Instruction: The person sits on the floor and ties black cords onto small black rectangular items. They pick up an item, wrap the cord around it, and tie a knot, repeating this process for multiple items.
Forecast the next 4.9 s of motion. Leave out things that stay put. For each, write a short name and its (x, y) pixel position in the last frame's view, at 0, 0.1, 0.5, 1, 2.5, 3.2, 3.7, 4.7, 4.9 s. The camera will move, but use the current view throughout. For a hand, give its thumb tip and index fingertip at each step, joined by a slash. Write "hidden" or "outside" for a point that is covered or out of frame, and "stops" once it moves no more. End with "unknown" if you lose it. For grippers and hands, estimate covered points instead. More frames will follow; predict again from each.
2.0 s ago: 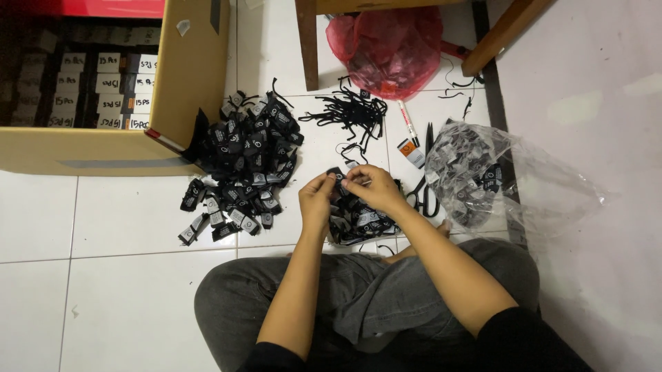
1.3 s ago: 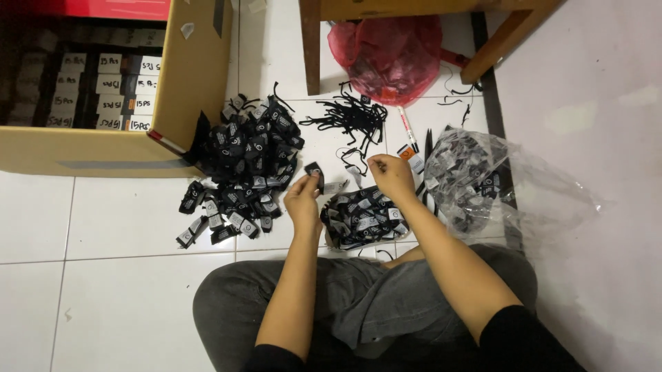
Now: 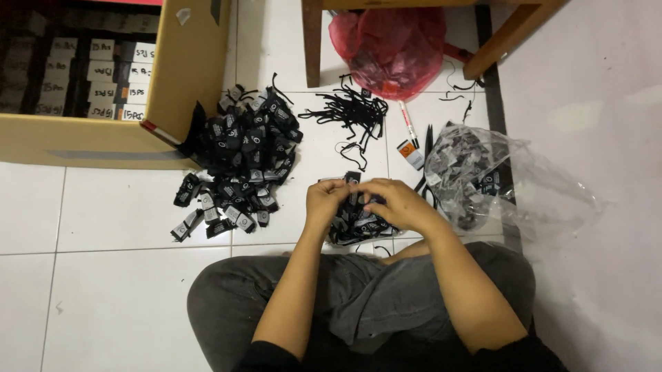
stack of black fabric labels: (352, 183) (357, 187) (365, 186) (359, 181) (349, 181) (357, 184) (350, 182) (369, 191) (369, 191)
left hand: (354, 185)/(349, 183) (361, 189)/(357, 188) (361, 193)/(359, 190) (357, 185)/(356, 184) (347, 179)/(346, 184) (355, 188)/(355, 191) (346, 181)/(347, 184) (365, 195)/(364, 196) (365, 196)/(365, 197)
right hand: (367, 208)/(354, 193) (365, 207)/(354, 174) (362, 199)/(362, 156) (356, 187)/(367, 158) (373, 177)/(367, 173) (360, 191)/(367, 194) (366, 192)/(361, 194) (368, 201)/(368, 157) (366, 200)/(364, 161)

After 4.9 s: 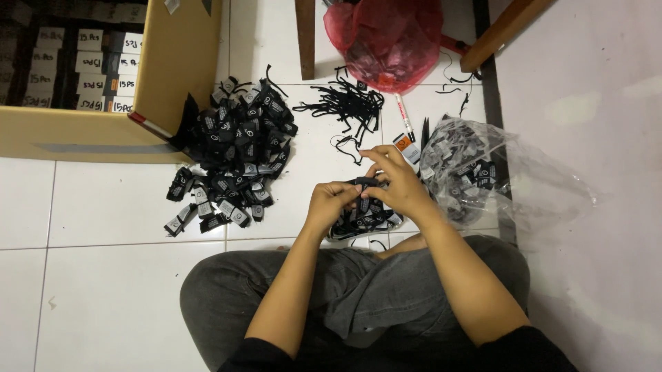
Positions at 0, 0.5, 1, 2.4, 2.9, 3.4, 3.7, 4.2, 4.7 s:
stack of black fabric labels: (365, 184) (359, 180) (350, 175) (350, 177) (352, 176) (351, 173) (351, 172) (338, 172) (337, 172)
left hand: (361, 189)/(361, 190) (357, 180)/(357, 182) (352, 175)/(348, 174) (350, 179)/(346, 178) (351, 180)/(348, 180) (351, 180)/(348, 179) (353, 177)/(350, 176) (337, 170)/(335, 171) (335, 170)/(333, 172)
right hand: (362, 193)/(360, 153) (360, 190)/(368, 147) (362, 183)/(362, 170) (367, 170)/(368, 161) (357, 182)/(358, 164) (358, 179)/(355, 156) (357, 179)/(359, 157) (375, 199)/(370, 191) (364, 193)/(361, 191)

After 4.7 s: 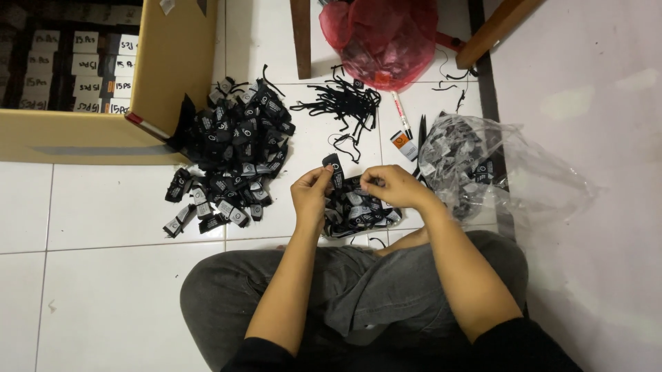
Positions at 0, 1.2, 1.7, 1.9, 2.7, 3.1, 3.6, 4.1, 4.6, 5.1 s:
stack of black fabric labels: (334, 170) (357, 184) (355, 179) (348, 173) (342, 174) (339, 173) (346, 174) (342, 170) (342, 173) (332, 172)
left hand: (332, 168)/(331, 170) (356, 189)/(358, 186) (353, 179)/(352, 179) (345, 173)/(346, 175) (344, 175)/(340, 174) (344, 175)/(339, 176) (351, 179)/(346, 179) (350, 174)/(346, 172) (340, 173)/(338, 172) (331, 170)/(330, 169)
right hand: (362, 191)/(359, 188) (354, 199)/(349, 151) (356, 181)/(364, 161) (351, 188)/(353, 179) (387, 209)/(388, 197) (361, 176)/(363, 169) (358, 174)/(356, 170) (352, 176)/(342, 167) (351, 186)/(349, 158) (362, 214)/(361, 204)

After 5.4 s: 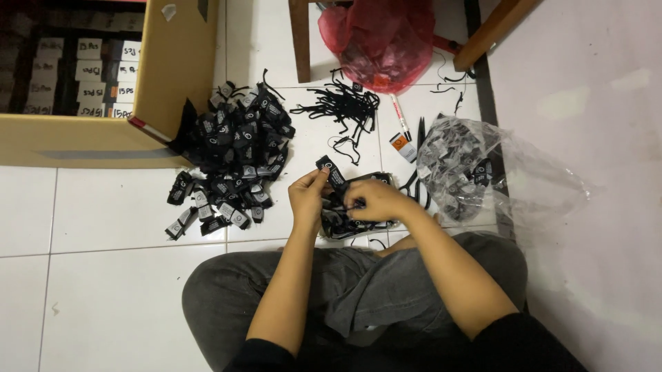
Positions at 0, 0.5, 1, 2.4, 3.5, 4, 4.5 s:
stack of black fabric labels: (331, 174) (338, 174) (354, 183) (335, 174) (347, 172) (344, 173) (333, 172)
left hand: (328, 171)/(326, 170) (338, 174)/(335, 173) (355, 184)/(352, 182) (335, 172)/(333, 171) (347, 176)/(345, 174) (345, 173)/(344, 174) (331, 168)/(331, 170)
right hand: (349, 215)/(351, 210) (366, 194)/(361, 194) (364, 185)/(356, 149) (367, 212)/(373, 204) (351, 177)/(353, 177) (350, 183)/(356, 176) (366, 222)/(360, 219)

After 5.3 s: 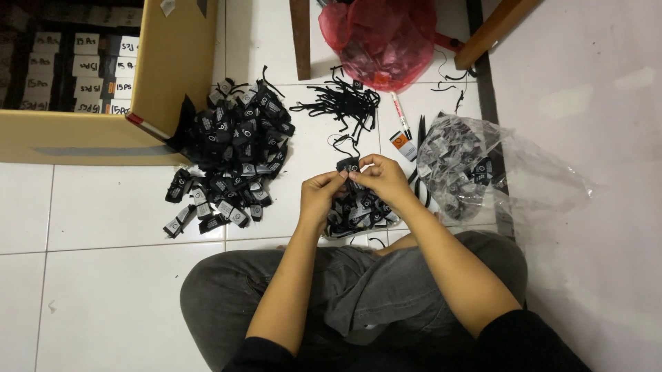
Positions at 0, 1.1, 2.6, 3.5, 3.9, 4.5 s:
stack of black fabric labels: (349, 169) (350, 172) (339, 171) (353, 201) (355, 206) (349, 201)
black cord: (346, 146) (346, 146) (340, 141) (348, 200) (357, 209) (352, 204)
left hand: (348, 173)/(345, 172) (346, 174)/(343, 173) (337, 167)/(338, 163) (362, 220)/(362, 207) (360, 218)/(360, 205) (350, 206)/(344, 214)
right hand: (351, 176)/(357, 168) (348, 178)/(353, 172) (351, 166)/(342, 159) (359, 220)/(360, 217) (362, 209)/(360, 211) (361, 211)/(359, 210)

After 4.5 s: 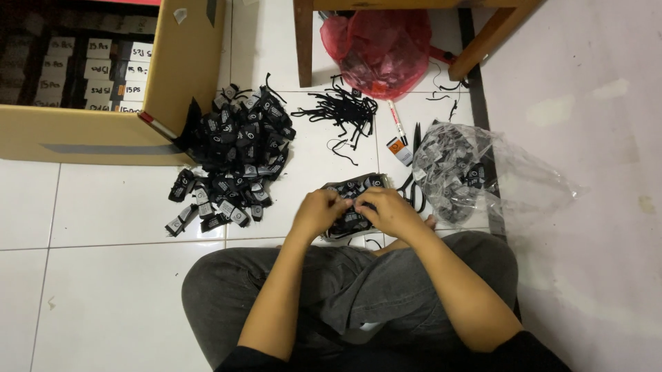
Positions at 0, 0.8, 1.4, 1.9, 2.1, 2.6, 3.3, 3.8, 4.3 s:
black cord: (352, 203) (351, 197) (349, 198) (352, 192) stops
left hand: (349, 204)/(344, 212) (350, 205)/(352, 203) (348, 202)/(351, 202) (349, 196)/(351, 192) (351, 196)/(352, 192) (352, 197)/(352, 193) (344, 187)/(346, 186) (353, 200)/(355, 195) (355, 196)/(356, 190)
right hand: (361, 209)/(358, 208) (355, 202)/(350, 179) (355, 201)/(350, 198) (358, 194)/(352, 192) (358, 194)/(352, 187) (361, 191)/(358, 187) (366, 189)/(359, 189) (354, 195)/(354, 192) (355, 198)/(357, 183)

